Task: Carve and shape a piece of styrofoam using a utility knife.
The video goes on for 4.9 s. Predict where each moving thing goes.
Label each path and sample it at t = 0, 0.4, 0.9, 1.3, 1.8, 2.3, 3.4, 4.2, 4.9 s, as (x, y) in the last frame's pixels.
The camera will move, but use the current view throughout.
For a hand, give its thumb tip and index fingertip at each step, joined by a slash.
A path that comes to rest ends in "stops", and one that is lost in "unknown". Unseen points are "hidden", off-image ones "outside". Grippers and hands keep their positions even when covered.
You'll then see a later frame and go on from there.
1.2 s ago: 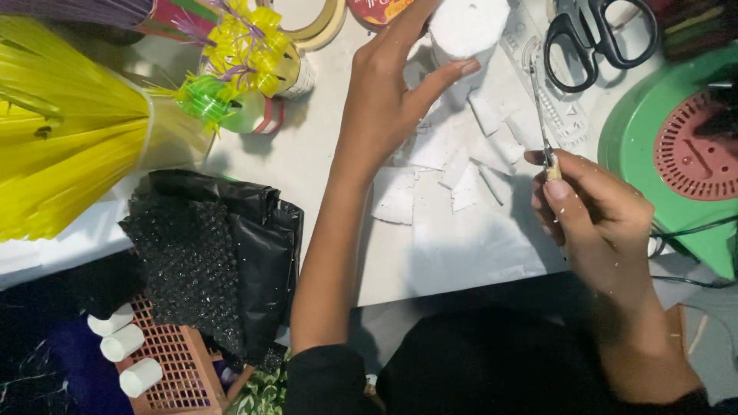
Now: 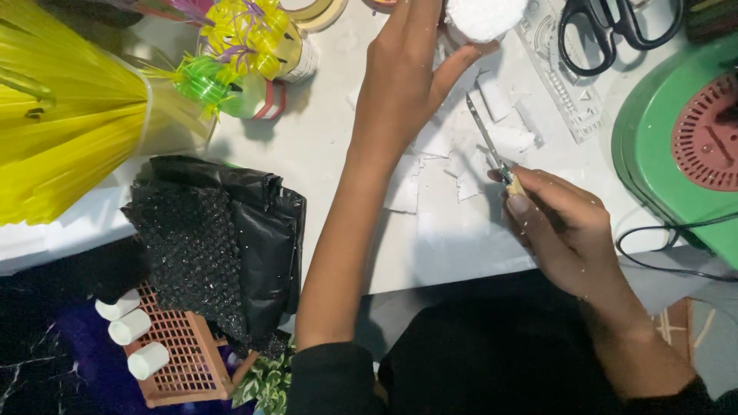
white styrofoam cylinder: (485, 14) (486, 15) (486, 9) (425, 31) (398, 147) (394, 156) (392, 176) (386, 183) (389, 196)
utility knife with pale yellow handle: (502, 165) (493, 176) (502, 184) (513, 169) (463, 195) (437, 198) (437, 196) (426, 216) (439, 193)
left hand: (481, 45)/outside (479, 44)/outside (491, 43)/outside (416, 53)/(382, 2) (388, 174)/(379, 98) (374, 183)/(390, 116) (380, 200)/(393, 134) (369, 217)/(389, 142) (369, 228)/(402, 159)
right hand: (515, 197)/(496, 176) (503, 204)/(484, 184) (513, 211)/(498, 210) (529, 208)/(514, 203) (489, 220)/(473, 186) (458, 228)/(447, 190) (462, 223)/(447, 198) (456, 238)/(439, 205) (467, 217)/(458, 191)

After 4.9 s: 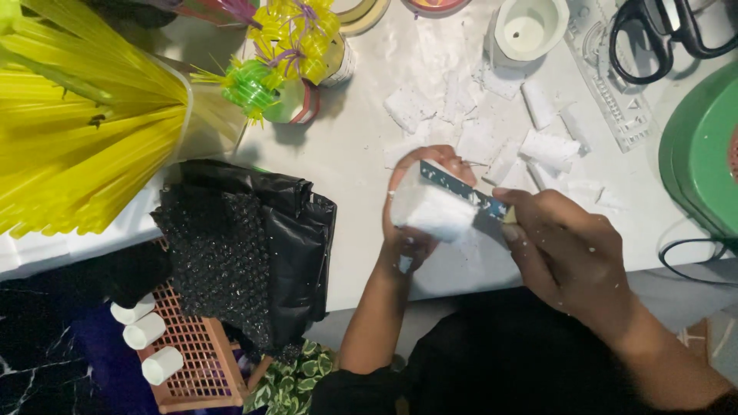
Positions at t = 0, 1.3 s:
utility knife with pale yellow handle: (481, 201) (459, 217)
left hand: (415, 236)/(445, 165) (402, 234)/(427, 155)
right hand: (511, 226)/(502, 199) (491, 235)/(476, 208)

